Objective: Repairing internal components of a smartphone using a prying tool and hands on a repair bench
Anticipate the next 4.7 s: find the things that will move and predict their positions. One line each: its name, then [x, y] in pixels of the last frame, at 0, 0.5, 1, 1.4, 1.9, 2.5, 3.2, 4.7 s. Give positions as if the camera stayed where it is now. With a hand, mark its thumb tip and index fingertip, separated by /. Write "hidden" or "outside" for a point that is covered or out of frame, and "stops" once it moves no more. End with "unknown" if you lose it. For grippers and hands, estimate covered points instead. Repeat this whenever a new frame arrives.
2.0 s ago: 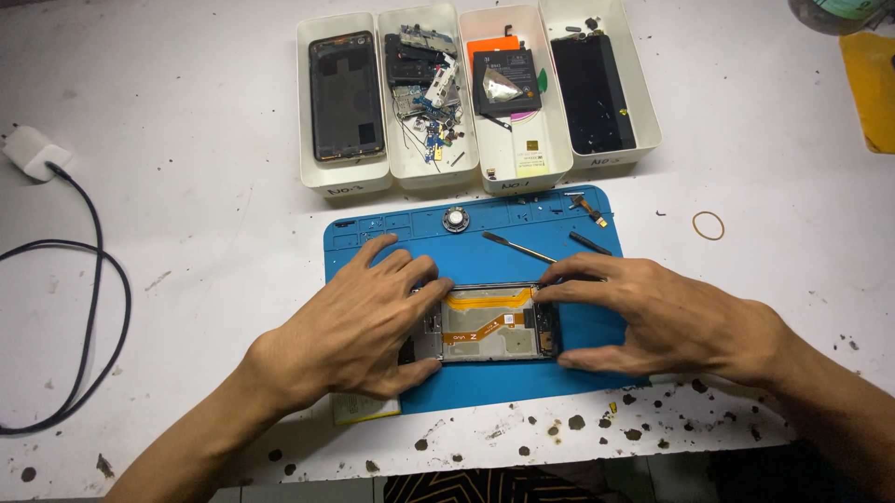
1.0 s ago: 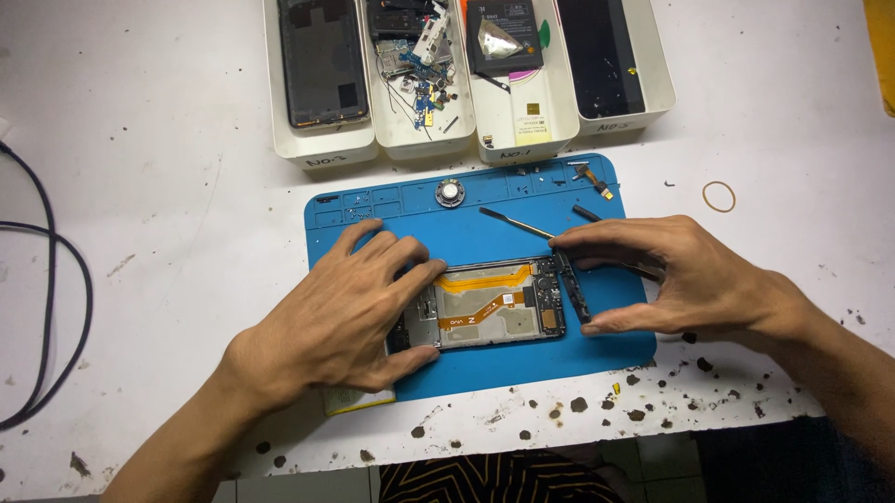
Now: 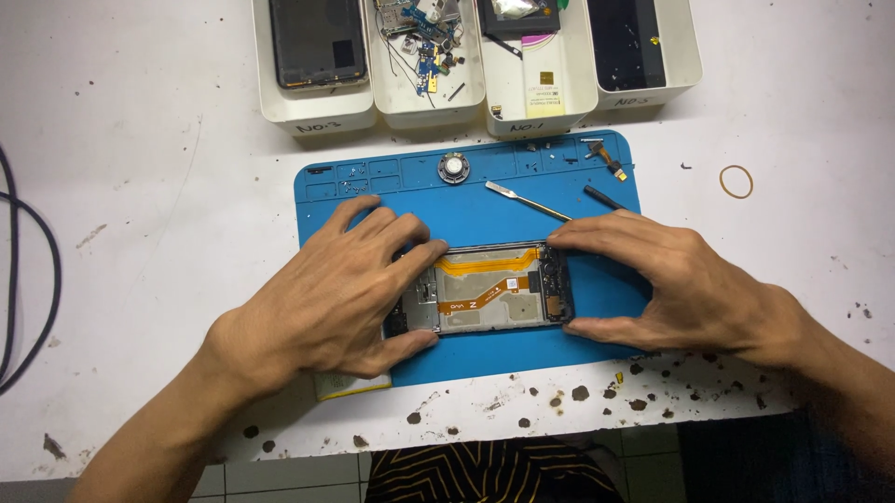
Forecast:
left hand: [440, 343]/[446, 247] [437, 343]/[444, 249] [441, 346]/[464, 247] [515, 327]/[538, 285] [520, 333]/[536, 293] [515, 335]/[514, 294] stops
right hand: [577, 338]/[554, 238] [571, 339]/[552, 239] [571, 336]/[548, 239] [566, 342]/[547, 245] [563, 345]/[553, 245] [557, 337]/[557, 244] [557, 334]/[555, 237] [571, 339]/[559, 240]

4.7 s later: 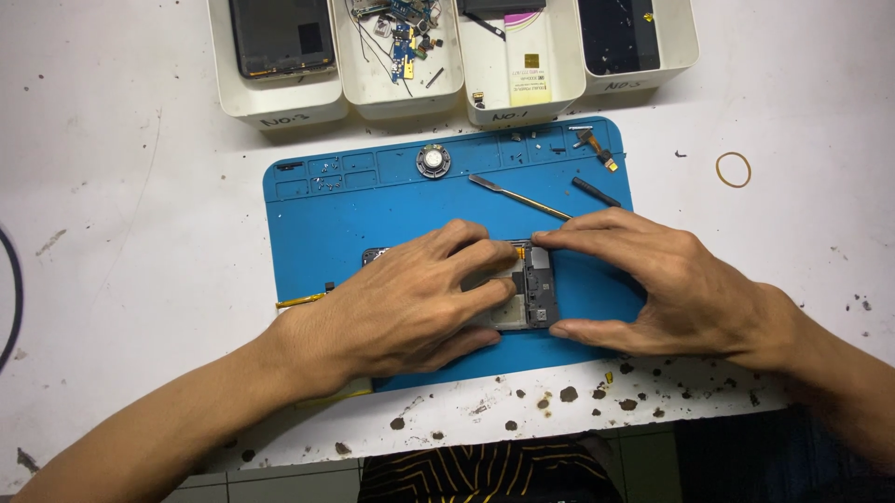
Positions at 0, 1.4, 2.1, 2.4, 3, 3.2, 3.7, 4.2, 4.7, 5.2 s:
left hand: [498, 337]/[495, 295] [502, 321]/[539, 302] [505, 332]/[537, 293] [503, 334]/[538, 294] [501, 334]/[521, 293] [503, 334]/[520, 299] stops

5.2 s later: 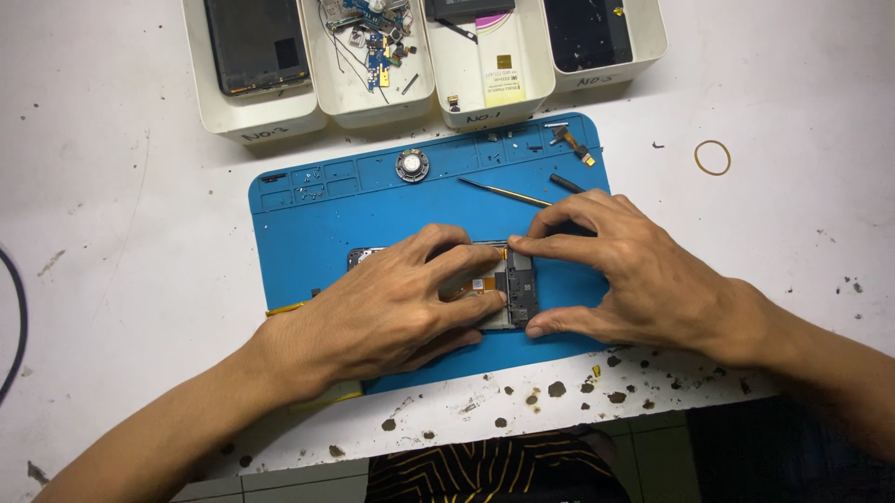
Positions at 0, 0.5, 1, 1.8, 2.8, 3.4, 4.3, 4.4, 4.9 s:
black phone loudspeaker module: [522, 286] [522, 285] [522, 285] [524, 287] [560, 250] [539, 271] [520, 275] stops
left hand: [482, 331]/[497, 300] [482, 331]/[496, 300] [482, 331]/[496, 299] [472, 324]/[521, 307] [483, 333]/[491, 253] [485, 331]/[484, 252] [482, 331]/[481, 258] [482, 331]/[481, 258] [483, 330]/[509, 274]
right hand: [535, 337]/[512, 243] [534, 338]/[515, 241] [534, 336]/[513, 240] [553, 339]/[518, 242] [600, 237]/[569, 202] [561, 318]/[527, 233] [535, 335]/[514, 226] [532, 331]/[513, 225] [529, 337]/[513, 224]

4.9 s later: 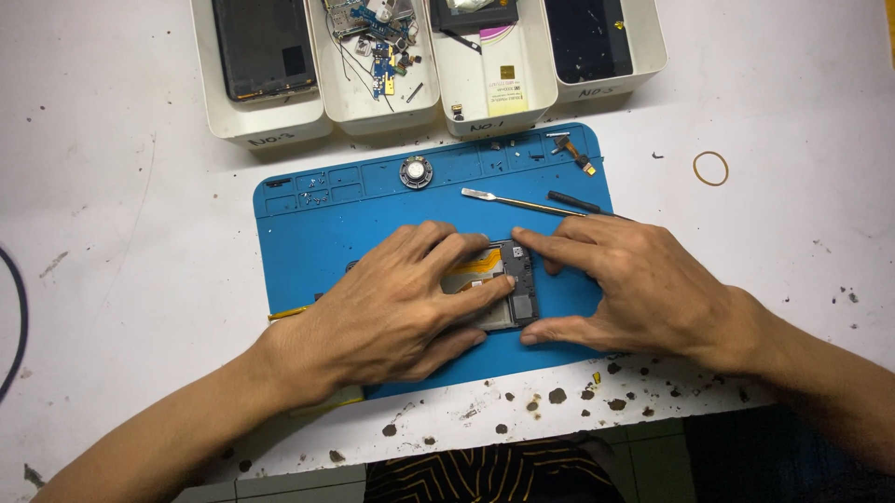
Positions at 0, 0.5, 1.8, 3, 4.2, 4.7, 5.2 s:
opened smartphone chassis with orange flex cables: [445, 291] [445, 290] [540, 288] [548, 305] [554, 308] [549, 309] [555, 316]
left hand: [485, 337]/[511, 280] [484, 335]/[507, 284] [507, 297]/[534, 258] [524, 316]/[553, 280] [507, 334]/[554, 297] [499, 336]/[556, 306] [507, 326]/[559, 308]
right hand: [529, 343]/[514, 231] [536, 335]/[518, 235] [582, 293]/[564, 247] [582, 299]/[565, 271] [628, 287]/[583, 267] [600, 278]/[566, 257] [564, 299]/[548, 277]

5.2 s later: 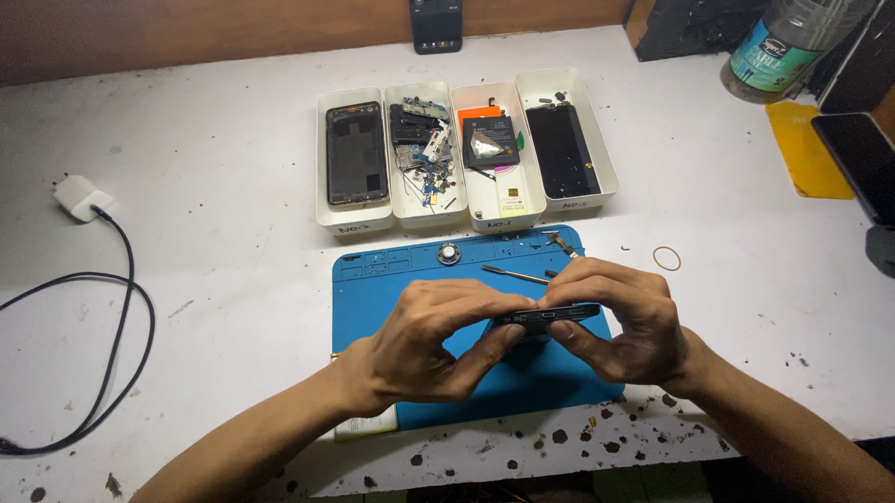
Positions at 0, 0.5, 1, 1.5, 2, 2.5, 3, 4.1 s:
left hand: [510, 324]/[540, 308] [524, 341]/[542, 317] [515, 328]/[539, 312] [503, 320]/[541, 305] [485, 315]/[535, 286] [494, 323]/[532, 293] [492, 327]/[528, 295] [514, 314]/[542, 305]
right hand: [550, 321]/[538, 305] [547, 329]/[543, 316] [559, 322]/[546, 309] [571, 317]/[549, 301] [570, 317]/[548, 297] [571, 317]/[555, 294] [568, 317]/[553, 293] [576, 312]/[557, 299]

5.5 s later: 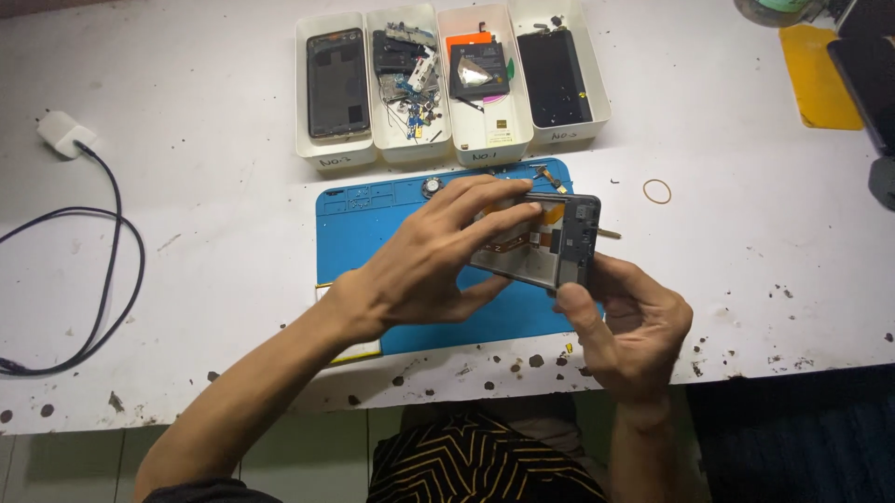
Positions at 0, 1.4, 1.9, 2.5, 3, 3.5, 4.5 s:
opened smartphone chassis with orange flex cables: [523, 242] [517, 281] [489, 286] [480, 288] [480, 288] [480, 288] [450, 288]
black phone loudspeaker module: [578, 246] [564, 314] [516, 332] stops
black and metal motherboard cover plate: hidden [413, 283] [406, 247] [441, 214] [436, 229] [443, 237] [439, 228]
left hand: [509, 271]/[538, 209] [409, 301]/[409, 269] [399, 252]/[409, 244] [425, 223]/[429, 214] [421, 267]/[426, 214] [432, 271]/[423, 248] [419, 244]/[425, 205]
right hand: [563, 289]/[573, 255] [582, 316]/[561, 306] [543, 344]/[518, 334] [458, 219]/[462, 194] [473, 232]/[458, 217] [468, 241]/[454, 234] [465, 242]/[451, 203]

